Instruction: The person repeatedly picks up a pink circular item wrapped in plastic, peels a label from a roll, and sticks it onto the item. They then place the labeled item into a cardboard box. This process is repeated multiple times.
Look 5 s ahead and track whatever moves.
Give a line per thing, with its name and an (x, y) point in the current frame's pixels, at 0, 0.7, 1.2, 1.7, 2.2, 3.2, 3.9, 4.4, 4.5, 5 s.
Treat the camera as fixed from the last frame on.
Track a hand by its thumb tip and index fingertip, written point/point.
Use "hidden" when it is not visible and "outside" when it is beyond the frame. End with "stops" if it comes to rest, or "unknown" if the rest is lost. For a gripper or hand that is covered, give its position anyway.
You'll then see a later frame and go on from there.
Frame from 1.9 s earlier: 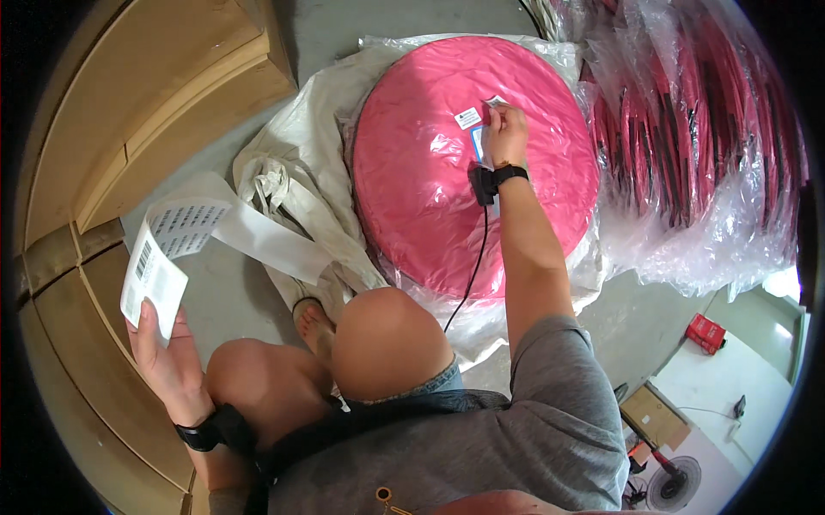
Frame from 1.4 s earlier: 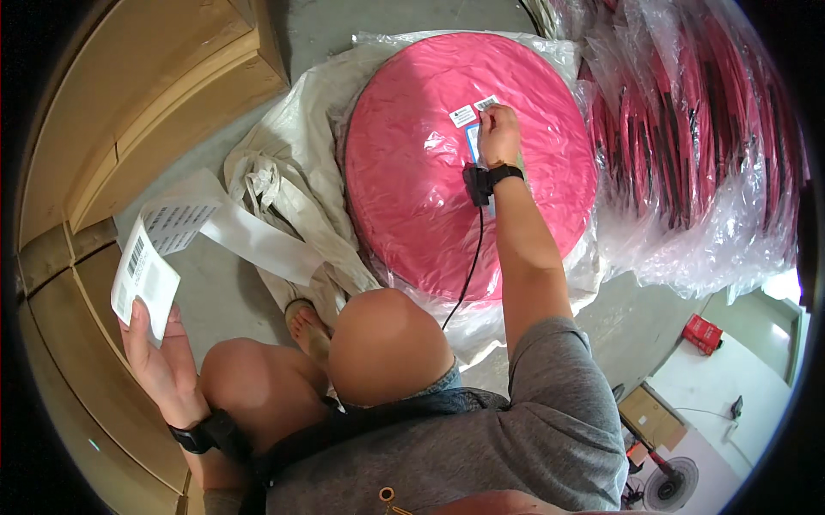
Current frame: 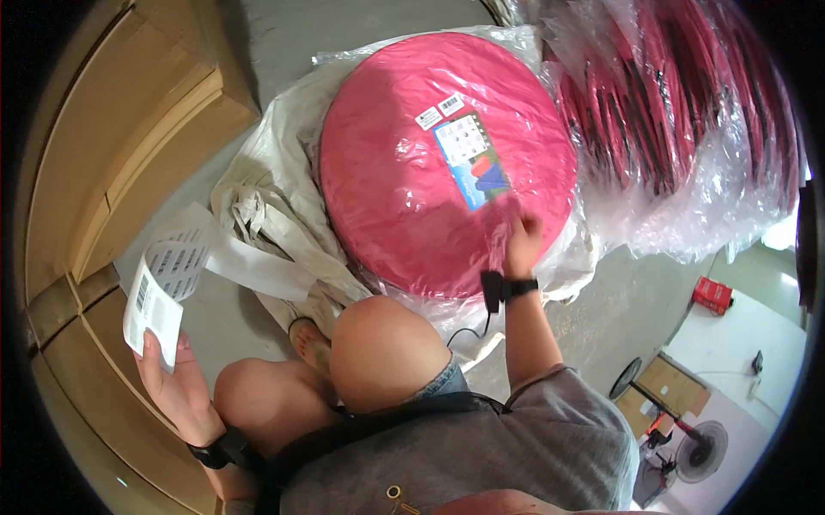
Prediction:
white barcode label strip: (174, 270) (184, 256) (116, 385) hidden hidden hidden hidden hidden hidden hidden
pink round item in plastic wrap: (447, 165) (460, 169) (536, 154) hidden hidden hidden hidden hidden hidden hidden
small barcode sticker: (450, 106) (446, 92) (496, 42) hidden hidden hidden hidden hidden hidden hidden
left hand: (142, 335)/(138, 310) (158, 288)/(163, 268) (109, 429)/(94, 399) unknown
right hand: (511, 213)/(516, 213) (530, 252)/(521, 244) (644, 259)/(633, 233) unknown

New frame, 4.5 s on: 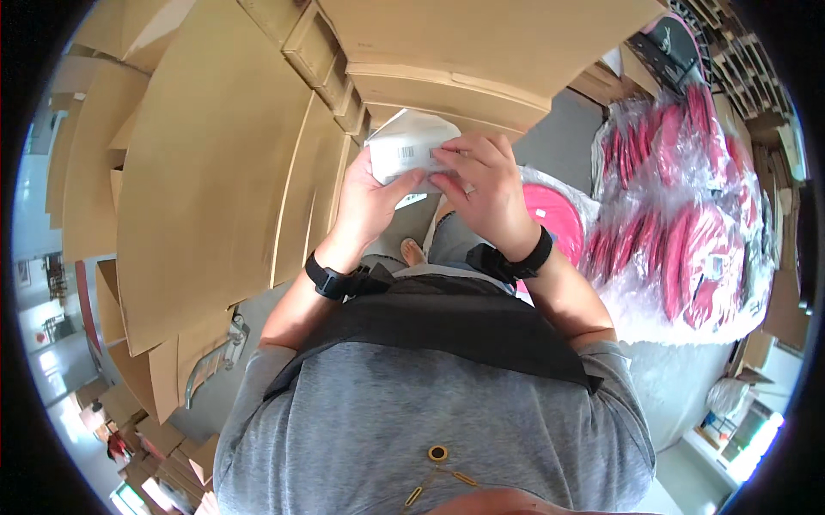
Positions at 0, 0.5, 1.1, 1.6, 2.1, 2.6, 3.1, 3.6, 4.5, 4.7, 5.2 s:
white barcode label strip: (407, 147) (488, 199) (565, 230) (548, 208) (484, 166) (488, 170) (482, 168) (489, 171) (515, 218) (516, 216) (508, 229)
small barcode sticker: hidden hidden hidden (584, 231) (560, 227) (552, 217) (549, 216) (547, 217) (564, 213) (564, 213) hidden
left hand: (420, 171)/(412, 140) (503, 218)/(497, 196) (568, 258)/(567, 236) (542, 227)/(537, 210) (473, 176)/(471, 167) (478, 172)/(475, 165) (472, 172)/(467, 163) (479, 172)/(476, 165) (511, 225)/(507, 212) (508, 230)/(506, 210) (497, 214)/(501, 194)
right hand: (445, 177)/(442, 155) (517, 232)/(524, 220) (581, 262)/(584, 257) (588, 237)/(585, 236) (561, 232)/(561, 232) (549, 220)/(550, 220) (544, 220)/(546, 220) (535, 220)/(549, 219) (536, 354)/(536, 353) (570, 390)/(571, 390) (535, 254)/(557, 216)

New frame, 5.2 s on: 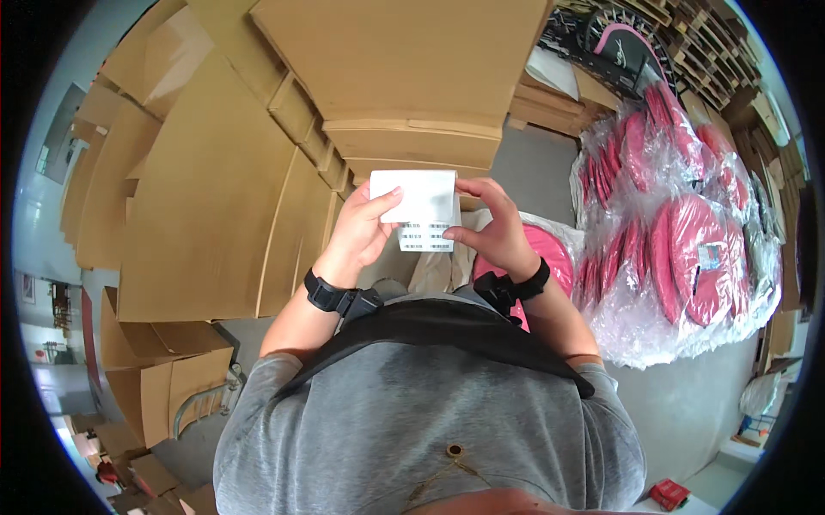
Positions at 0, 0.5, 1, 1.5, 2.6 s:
white barcode label strip: (418, 206) (333, 222) (363, 247) (403, 258) (404, 264)
left hand: (401, 190)/(409, 179) (316, 218)/(338, 226) (344, 192)/(359, 195) (398, 216)/(397, 225) (382, 225)/(372, 240)
right hand: (452, 229)/(462, 188) (370, 215)/(357, 206) (381, 234)/(376, 227) (419, 232)/(412, 237) (427, 232)/(424, 240)

